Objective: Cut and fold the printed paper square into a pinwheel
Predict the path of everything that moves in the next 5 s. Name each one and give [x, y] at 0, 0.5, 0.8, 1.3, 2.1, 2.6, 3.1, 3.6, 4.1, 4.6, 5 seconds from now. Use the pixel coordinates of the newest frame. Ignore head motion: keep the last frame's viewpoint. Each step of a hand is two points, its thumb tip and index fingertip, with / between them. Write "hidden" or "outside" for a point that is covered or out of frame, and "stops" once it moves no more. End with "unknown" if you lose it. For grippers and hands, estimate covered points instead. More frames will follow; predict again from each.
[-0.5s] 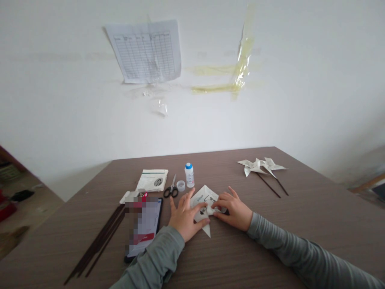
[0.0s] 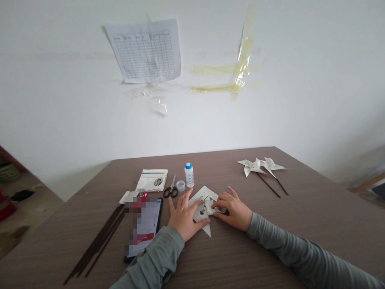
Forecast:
left hand: [203, 221]/[203, 202] [197, 217]/[199, 202] [193, 213]/[200, 196] [197, 212]/[200, 198] [200, 216]/[204, 206] [199, 217]/[204, 208] [200, 218]/[204, 206] [200, 217]/[203, 204] [196, 218]/[199, 202] [194, 215]/[191, 202] [197, 221]/[191, 201]
right hand: [212, 213]/[209, 212] [217, 202]/[209, 201] [219, 206]/[208, 205] [214, 211]/[209, 206] [212, 213]/[204, 207] [213, 210]/[208, 206] [214, 211]/[208, 206] [214, 209]/[208, 200] [207, 185]/[201, 179] [191, 182]/[188, 180] [188, 183]/[184, 181]

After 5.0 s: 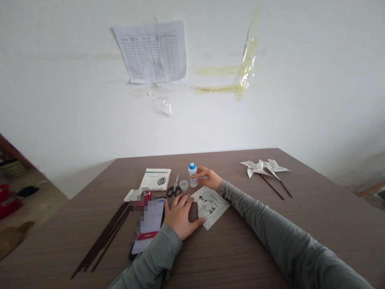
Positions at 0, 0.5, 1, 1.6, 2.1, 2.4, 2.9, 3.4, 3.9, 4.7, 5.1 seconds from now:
glue bottle with blue top: [193, 175] [205, 171] [216, 177] [220, 178] [221, 182] [223, 181] [218, 185] [212, 188] [212, 189] [217, 185] [222, 182]
right hand: [192, 182]/[188, 179] [205, 176]/[200, 174] [219, 182]/[210, 181] [224, 182]/[212, 177] [222, 183]/[213, 171] [213, 185]/[213, 179] [206, 188]/[212, 192] [207, 195]/[212, 196] [205, 196]/[213, 198] [206, 190]/[212, 194] [212, 184]/[211, 175]

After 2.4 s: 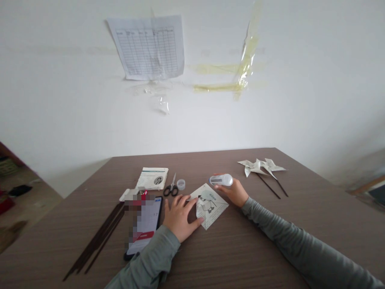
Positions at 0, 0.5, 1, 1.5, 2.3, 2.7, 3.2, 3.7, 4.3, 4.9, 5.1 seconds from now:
glue bottle with blue top: [221, 181] [217, 185] [211, 188] [210, 189] [215, 185] [221, 182] [222, 180] [223, 175] [221, 175] stops
right hand: [211, 185]/[211, 179] [205, 188]/[211, 193] [205, 196]/[211, 196] [203, 196]/[212, 199] [204, 191]/[211, 194] [210, 185]/[210, 175] [220, 183]/[216, 170] [224, 181]/[219, 167] [225, 180]/[215, 171] [223, 181]/[219, 179] [220, 180]/[224, 176]

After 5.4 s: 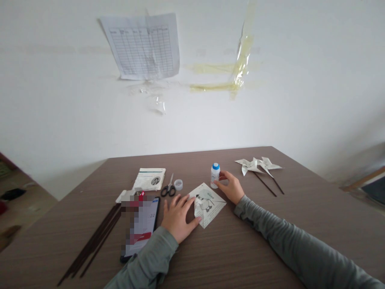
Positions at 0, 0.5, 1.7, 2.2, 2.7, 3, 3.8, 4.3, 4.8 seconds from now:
glue bottle with blue top: [215, 176] [206, 172] [186, 174] stops
left hand: [194, 217]/[195, 199] [190, 217]/[191, 199] [187, 215]/[188, 200] [193, 213]/[191, 198] [193, 213]/[192, 199] [192, 213]/[192, 199] [192, 214]/[192, 199] [194, 215]/[194, 199] [195, 216]/[195, 200]
right hand: [212, 181]/[216, 175] [203, 178]/[205, 173] [196, 185]/[195, 179] [207, 211]/[204, 213] [206, 217]/[204, 214] [207, 214]/[207, 220] [210, 208]/[209, 211] [211, 207]/[211, 209] [209, 201]/[207, 200]

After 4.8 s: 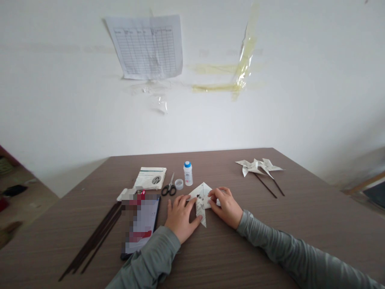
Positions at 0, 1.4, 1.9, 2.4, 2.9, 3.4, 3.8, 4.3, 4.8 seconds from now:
left hand: [196, 216]/[196, 200] [198, 217]/[201, 198] stops

